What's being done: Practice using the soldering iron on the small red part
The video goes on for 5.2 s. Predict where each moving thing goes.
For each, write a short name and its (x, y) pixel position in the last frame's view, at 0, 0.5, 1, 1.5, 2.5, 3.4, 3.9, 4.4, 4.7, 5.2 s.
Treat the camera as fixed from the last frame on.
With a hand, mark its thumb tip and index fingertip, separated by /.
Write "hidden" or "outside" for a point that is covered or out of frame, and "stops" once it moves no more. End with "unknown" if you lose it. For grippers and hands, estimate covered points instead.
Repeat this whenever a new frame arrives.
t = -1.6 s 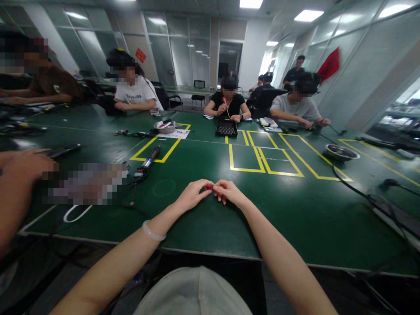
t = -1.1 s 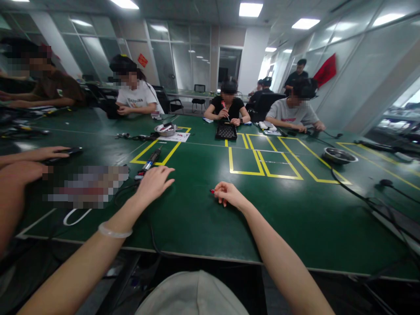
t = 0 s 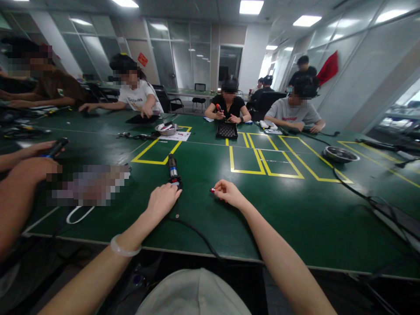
black and blue corded soldering iron: (174, 172) (207, 183) (208, 184) (208, 182) (167, 169) (150, 162) (148, 167) stops
left hand: (181, 191)/(175, 193) (208, 208)/(203, 209) (209, 209)/(204, 210) (205, 196)/(201, 190) (171, 183)/(170, 171) (155, 171)/(151, 170) (216, 190)/(220, 191) (214, 193)/(215, 191) (214, 197)/(214, 193) (152, 182)/(147, 176)
right hand: (215, 195)/(215, 190) (216, 199)/(216, 196) (215, 201)/(214, 195) (214, 199)/(213, 195) (218, 192)/(214, 191) (216, 192)/(214, 191) (215, 185)/(215, 194) (213, 192)/(216, 193) stops

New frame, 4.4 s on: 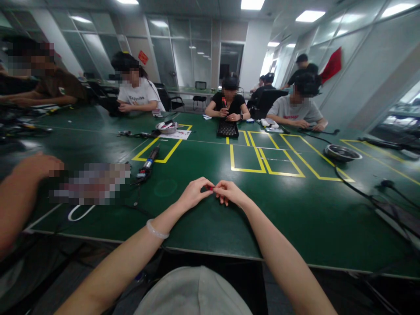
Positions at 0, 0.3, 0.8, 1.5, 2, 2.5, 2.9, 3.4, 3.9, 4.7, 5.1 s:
black and blue corded soldering iron: (148, 164) (148, 164) (149, 164) (163, 167) (198, 180) (204, 182) (203, 183) (204, 183) (205, 181) (162, 165) (150, 160)
small red part: (213, 189) (211, 192) (211, 190) (212, 187) (212, 192) (211, 196) (209, 196) (208, 196) hidden hidden hidden
left hand: (214, 191)/(215, 189) (214, 195)/(214, 191) (151, 180)/(147, 174) (176, 182)/(171, 189) (202, 208)/(197, 212) (204, 211)/(198, 218) (204, 211)/(198, 219) (200, 199)/(195, 199) (212, 197)/(210, 192) (160, 179)/(163, 172) (148, 172)/(146, 165)
right hand: (213, 190)/(216, 191) (212, 193)/(215, 193) (213, 192)/(215, 192) (214, 190)/(215, 189) (211, 195)/(212, 193) (209, 200)/(212, 198) (208, 198)/(212, 196) (212, 198)/(209, 196) (215, 195)/(210, 196) stops

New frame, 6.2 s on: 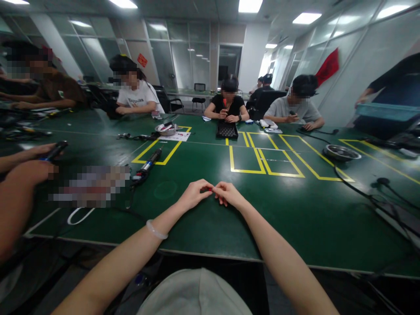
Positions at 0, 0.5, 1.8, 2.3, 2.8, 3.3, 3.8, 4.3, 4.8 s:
black and blue corded soldering iron: (147, 166) (147, 166) (156, 168) (186, 175) (207, 182) (206, 182) (207, 181) (209, 177) (187, 172)
left hand: (213, 192)/(215, 190) (213, 193)/(215, 188) (164, 184)/(157, 188) (191, 198)/(185, 200) (209, 209)/(203, 210) (208, 209)/(206, 192) (211, 204)/(210, 187) (213, 194)/(212, 190) (187, 185)/(190, 178)
right hand: (213, 188)/(215, 192) (213, 193)/(215, 191) (212, 193)/(214, 191) (213, 193)/(216, 190) (213, 200)/(216, 196) (214, 200)/(213, 195) (217, 199)/(212, 195) (219, 191)/(213, 189) (217, 192)/(213, 190)

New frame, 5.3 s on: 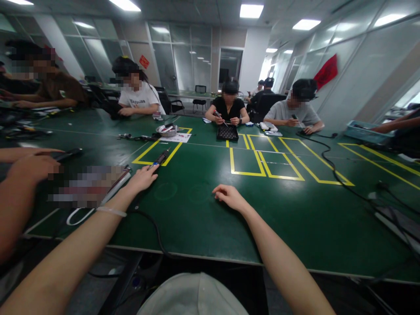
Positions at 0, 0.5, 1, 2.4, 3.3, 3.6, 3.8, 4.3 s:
black and blue corded soldering iron: (158, 163) (155, 166) (152, 167) (152, 167) (152, 170) (165, 168) (176, 172) (205, 182)
left hand: (157, 174)/(159, 166) (157, 174)/(153, 173) (217, 192)/(218, 188) (213, 193)/(215, 190) (147, 184)/(138, 189) (174, 183)/(169, 188) (190, 188)/(185, 192) (211, 208)/(206, 210)

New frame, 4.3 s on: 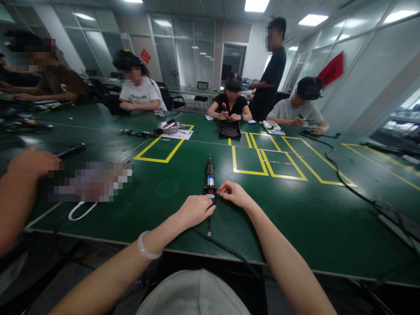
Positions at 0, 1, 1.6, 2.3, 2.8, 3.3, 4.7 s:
black and blue corded soldering iron: (210, 180) (213, 181) (212, 179) (157, 167) (146, 164) (143, 168) (143, 168)
left hand: (215, 206)/(210, 209) (213, 190)/(211, 181) (218, 197)/(218, 188) (155, 181)/(159, 172) (143, 179)/(141, 170) (179, 175)/(178, 176) (218, 190)/(220, 188)

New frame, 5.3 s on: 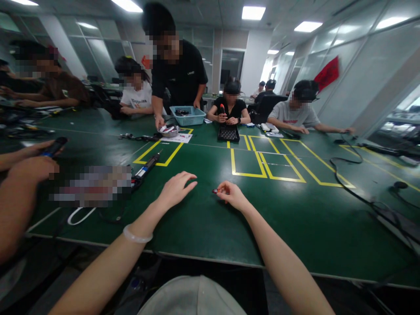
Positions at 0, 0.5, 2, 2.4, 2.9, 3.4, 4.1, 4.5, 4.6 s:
black and blue corded soldering iron: (142, 172) (142, 172) (214, 185) (216, 187) (216, 184) (216, 183) (172, 170) (149, 166) (150, 167)
small red part: (215, 192) (214, 192) (220, 196) (221, 200) (219, 198) hidden hidden hidden hidden
left hand: (195, 183)/(196, 179) (134, 191)/(124, 189) (213, 211)/(206, 211) (216, 212)/(210, 213) (217, 193)/(218, 185) (221, 201)/(221, 193) (172, 187)/(174, 177) (150, 177)/(146, 171) (151, 178)/(145, 173)
right hand: (217, 195)/(218, 191) (217, 196)/(218, 192) (221, 199)/(222, 194) (222, 204)/(224, 199) (219, 203)/(220, 197) (224, 197)/(222, 195) stops

